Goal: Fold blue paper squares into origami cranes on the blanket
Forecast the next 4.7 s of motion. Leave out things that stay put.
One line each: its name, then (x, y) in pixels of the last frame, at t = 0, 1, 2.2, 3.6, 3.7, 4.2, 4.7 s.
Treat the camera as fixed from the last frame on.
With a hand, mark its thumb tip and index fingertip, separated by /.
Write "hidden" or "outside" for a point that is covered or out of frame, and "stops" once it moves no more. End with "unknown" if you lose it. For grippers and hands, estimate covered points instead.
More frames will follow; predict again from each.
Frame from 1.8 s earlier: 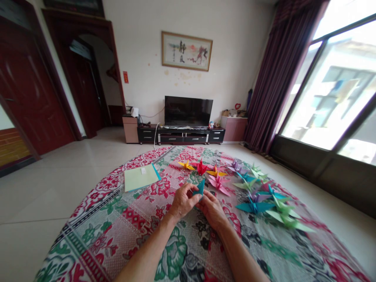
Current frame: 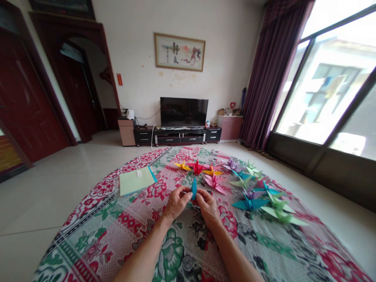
blue origami crane: (194, 190) (194, 189) (193, 190) (192, 191) (192, 192) (191, 196) (193, 194)
left hand: (191, 194)/(191, 191) (192, 194)/(192, 194) (191, 191)/(193, 193) (191, 199)/(193, 197) (191, 198)/(193, 194) (191, 195)/(189, 202) (195, 203)/(195, 202)
right hand: (195, 193)/(193, 190) (191, 196)/(192, 191) (194, 195)/(196, 189) (192, 199)/(193, 192) (192, 200)/(194, 192) (193, 200)/(192, 195) (196, 195)/(196, 198)

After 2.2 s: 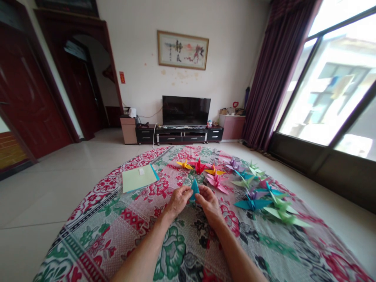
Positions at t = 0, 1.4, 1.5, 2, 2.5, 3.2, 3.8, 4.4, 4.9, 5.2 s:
left hand: (193, 190)/(195, 192) (194, 197)/(195, 195) (194, 197)/(195, 193) (193, 194)/(191, 201) (197, 201)/(198, 201) (195, 195)/(198, 195) (194, 193)/(192, 192) (198, 195)/(196, 192) (197, 194)/(196, 193) (195, 192)/(196, 194)
right hand: (196, 194)/(198, 188) (194, 198)/(196, 191) (195, 198)/(196, 191) (195, 198)/(194, 194) (199, 194)/(198, 197) (196, 196)/(196, 193) (199, 195)/(196, 192) (202, 192)/(198, 195) stops

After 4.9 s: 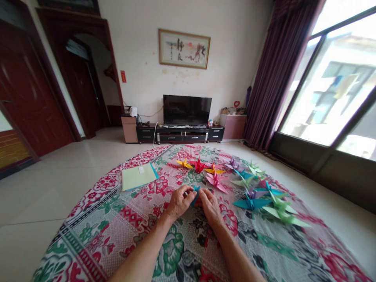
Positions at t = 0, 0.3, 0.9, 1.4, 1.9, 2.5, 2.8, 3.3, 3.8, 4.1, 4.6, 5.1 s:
left hand: (196, 193)/(195, 192) (194, 190)/(195, 192) (190, 190)/(191, 186) (188, 190)/(191, 186) (187, 191)/(193, 189) (189, 191)/(191, 181) (190, 189)/(188, 182) (191, 189)/(191, 188) (190, 189)/(190, 185) stops
right hand: (200, 190)/(198, 195) (196, 192)/(196, 194) (199, 192)/(198, 193) (200, 191)/(203, 181) (199, 191)/(197, 190) (197, 192)/(198, 190) (194, 194)/(195, 193) (197, 191)/(199, 190) stops

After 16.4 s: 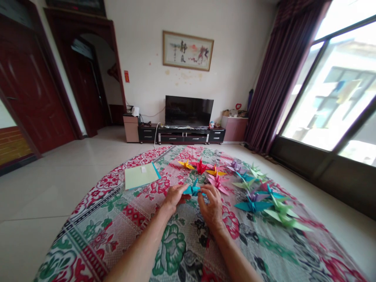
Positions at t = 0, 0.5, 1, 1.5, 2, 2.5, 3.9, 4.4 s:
blue origami crane: (193, 190) (197, 189) (197, 192) (197, 194) (198, 196) (196, 199) (195, 198) (195, 195)
left hand: (187, 184)/(188, 188) (198, 196)/(201, 187) (196, 190)/(199, 187) (196, 189)/(199, 188) (196, 191)/(199, 189) (195, 191)/(197, 191) stops

